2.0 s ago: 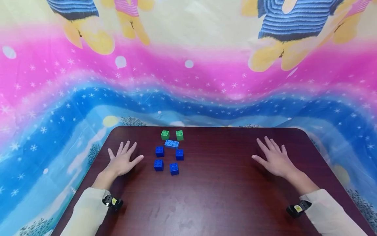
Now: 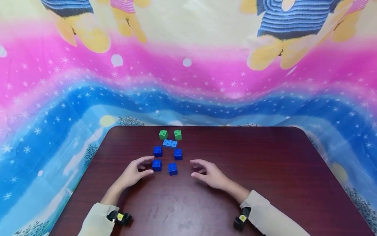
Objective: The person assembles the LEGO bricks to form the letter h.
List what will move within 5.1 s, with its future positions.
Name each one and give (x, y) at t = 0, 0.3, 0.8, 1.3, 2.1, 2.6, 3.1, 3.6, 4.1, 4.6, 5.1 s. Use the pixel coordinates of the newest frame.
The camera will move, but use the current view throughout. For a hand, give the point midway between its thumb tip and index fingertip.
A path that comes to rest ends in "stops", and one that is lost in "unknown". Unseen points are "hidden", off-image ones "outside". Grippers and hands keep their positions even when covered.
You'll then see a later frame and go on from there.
dark blue square brick: (157, 165) (157, 165) (156, 165) (157, 166) (157, 166) (158, 166) (161, 166) (168, 163) (176, 161) (184, 161) (187, 163)
dark blue square brick: (173, 168) (173, 168) (173, 168) (173, 168) (185, 170) (190, 169) stops
left hand: (155, 165) (157, 165) (157, 165) (157, 165) (158, 166) (159, 166) (161, 165) (168, 162) (177, 160) (185, 162) (188, 164)
right hand: (193, 168) (183, 169) (173, 168) (172, 168) (185, 170) (192, 171) stops

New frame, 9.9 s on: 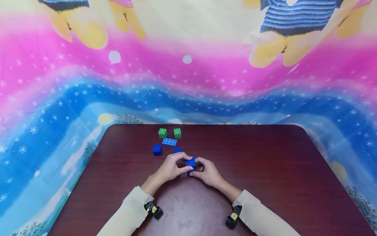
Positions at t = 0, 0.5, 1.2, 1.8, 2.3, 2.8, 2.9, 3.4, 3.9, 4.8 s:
dark blue square brick: (191, 163) (190, 162) (195, 161) (210, 161) (220, 162) stops
dark blue square brick: (191, 171) (191, 171) (195, 169) (210, 168) (220, 170) stops
left hand: (195, 165) (194, 164) (177, 154) (161, 149) (156, 148) (158, 150) stops
right hand: (192, 170) (192, 170) (198, 168) (212, 169) (222, 171) (223, 171) (223, 171) (223, 170) (226, 163) (197, 153)

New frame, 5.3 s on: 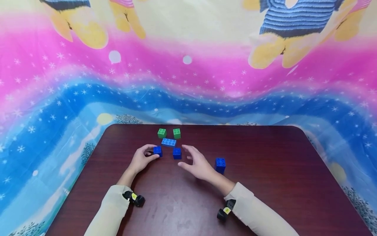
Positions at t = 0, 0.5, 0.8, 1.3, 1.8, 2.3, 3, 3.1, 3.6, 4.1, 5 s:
dark blue square brick: (158, 151) (157, 152) (158, 152) (157, 151) (157, 151) (157, 151) (157, 151) (157, 152) (163, 155) (172, 157) (180, 161)
dark blue square brick: (177, 153) (177, 153) (177, 153) (177, 154) (179, 159) (183, 164) stops
left hand: (159, 151) (159, 151) (159, 151) (159, 151) (158, 151) (159, 151) (158, 151) (158, 151) (165, 154) (175, 157) (182, 163)
right hand: (181, 154) (179, 152) (178, 152) (177, 154) (180, 159) (184, 165) stops

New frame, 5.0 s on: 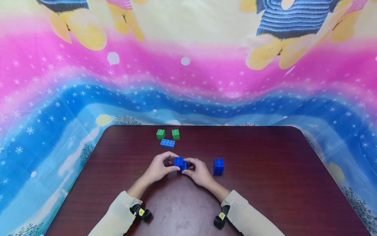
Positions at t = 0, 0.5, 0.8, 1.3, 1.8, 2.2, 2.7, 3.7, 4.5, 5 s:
right hand: (184, 167) (184, 167) (184, 167) (184, 167) (184, 167) (183, 167) (184, 167) (184, 167) (191, 170) (209, 159)

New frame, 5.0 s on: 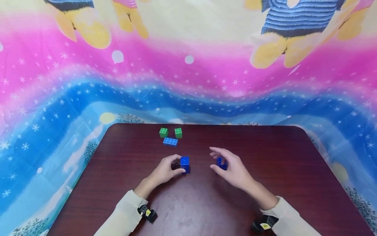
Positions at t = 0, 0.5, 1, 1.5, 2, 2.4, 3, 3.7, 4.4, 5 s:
dark blue square brick: (185, 162) (188, 163) (194, 163) (198, 162) (200, 162) (200, 162) (204, 162) stops
dark blue square brick: (186, 169) (189, 171) (194, 171) (199, 170) (201, 170) (201, 169) (205, 169) stops
left hand: (186, 166) (190, 169) (195, 169) (200, 168) (201, 167) (201, 168) (205, 168) (205, 169) (202, 166) (181, 152)
right hand: (212, 158) (225, 156) (223, 163) (223, 166) (221, 165) (221, 166) stops

